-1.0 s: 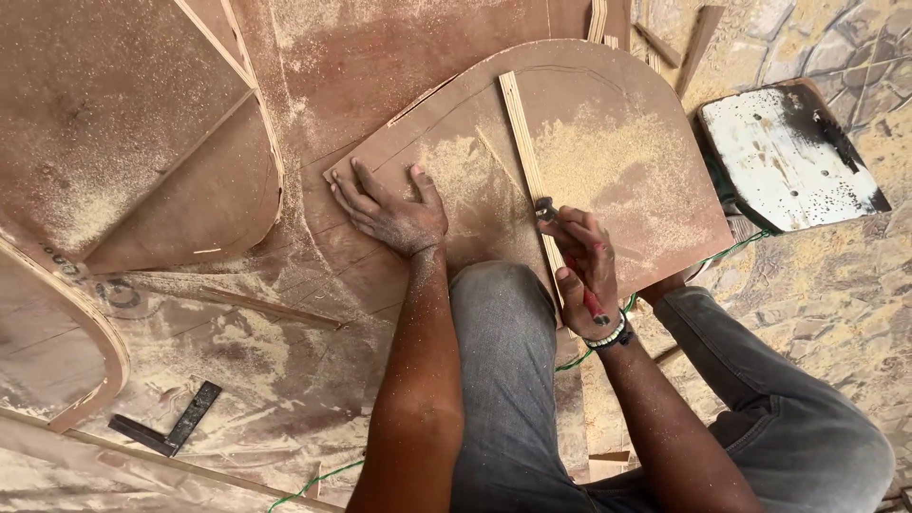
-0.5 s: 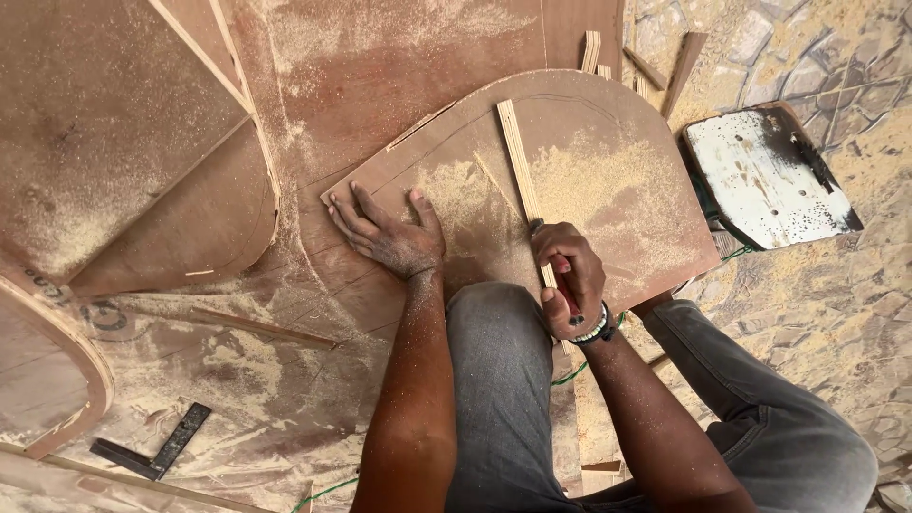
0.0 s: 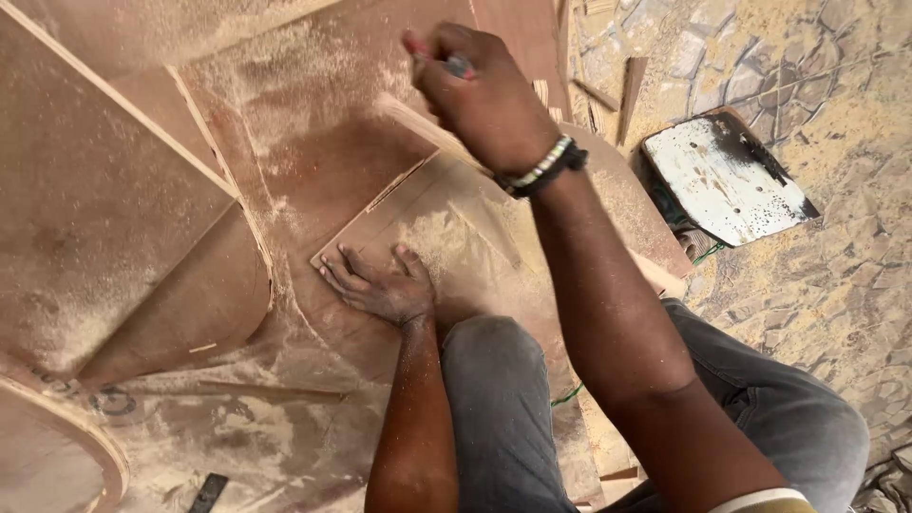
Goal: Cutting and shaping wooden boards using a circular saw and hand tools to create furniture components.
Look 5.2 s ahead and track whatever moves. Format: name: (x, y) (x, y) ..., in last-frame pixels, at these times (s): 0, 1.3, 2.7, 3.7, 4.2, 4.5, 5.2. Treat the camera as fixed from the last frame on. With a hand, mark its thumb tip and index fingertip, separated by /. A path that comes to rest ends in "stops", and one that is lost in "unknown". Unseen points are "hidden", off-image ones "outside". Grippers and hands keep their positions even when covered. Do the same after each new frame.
red-handled pincers: (439, 58) (461, 104) (461, 104) (461, 104) (461, 104) hidden hidden
long plywood strip: (492, 174) (368, 80) (368, 80) (434, 68) (569, 236) (532, 243) (523, 272)
plywood panel with one rounded corner: (492, 242) (637, 411) (614, 286) (713, 423) (701, 437) stops
left hand: (395, 239)/(338, 242) (404, 269)/(359, 261) (428, 250)/(375, 248) (511, 98)/(437, 111) (467, 335)/(463, 319) (436, 298)/(436, 287) (477, 296)/(479, 274)
right hand: (419, 62)/(432, 90) (680, 298)/(702, 268) (594, 350)/(594, 308) (609, 354)/(651, 315) (650, 343)/(660, 320) (679, 300)/(688, 278) (657, 265)/(652, 273)

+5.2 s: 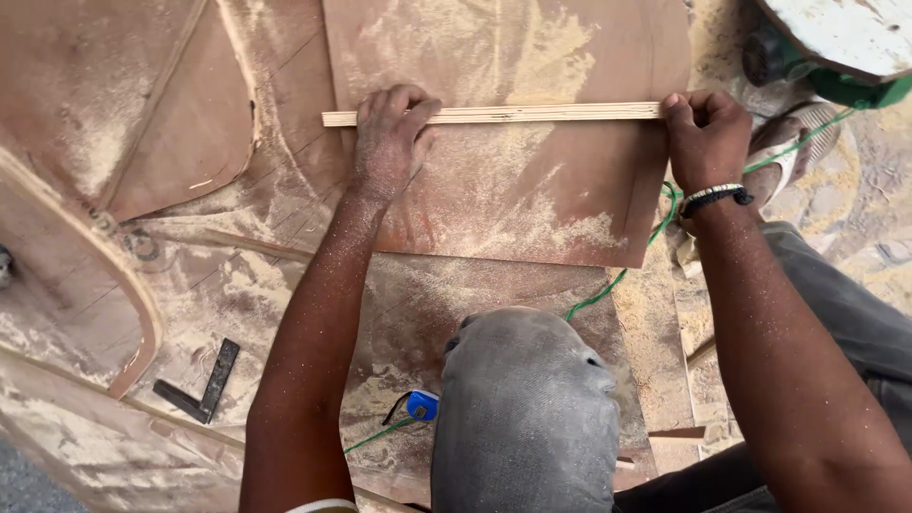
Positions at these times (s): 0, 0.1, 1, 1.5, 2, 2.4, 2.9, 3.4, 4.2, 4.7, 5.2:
long plywood strip: (496, 114) (497, 113) (499, 101) (449, 98) (460, 97) (517, 102) (534, 111) (529, 111) (347, 179) (322, 301) (322, 369)
plywood panel with one rounded corner: (506, 93) (506, 93) (506, 93) (506, 93) (506, 93) (506, 93) (506, 93) (506, 93) (506, 93) (506, 93) (383, 129)
left hand: (437, 134)/(434, 105) (442, 131)/(443, 106) (431, 113)/(431, 102) (422, 106)/(419, 94) (431, 110)/(426, 86) (445, 119)/(446, 96) (427, 127)/(432, 115) (439, 125)/(439, 102) (357, 264)/(346, 257) (394, 305)/(364, 316) (408, 132)/(369, 140)
right hand: (677, 98)/(675, 114) (696, 109)/(690, 120) (687, 163)/(680, 164) (696, 153)/(687, 160) (701, 153)/(689, 160) (691, 165)/(684, 162) (659, 122)/(659, 89) (665, 129)/(663, 107) (817, 172)/(826, 154) unknown

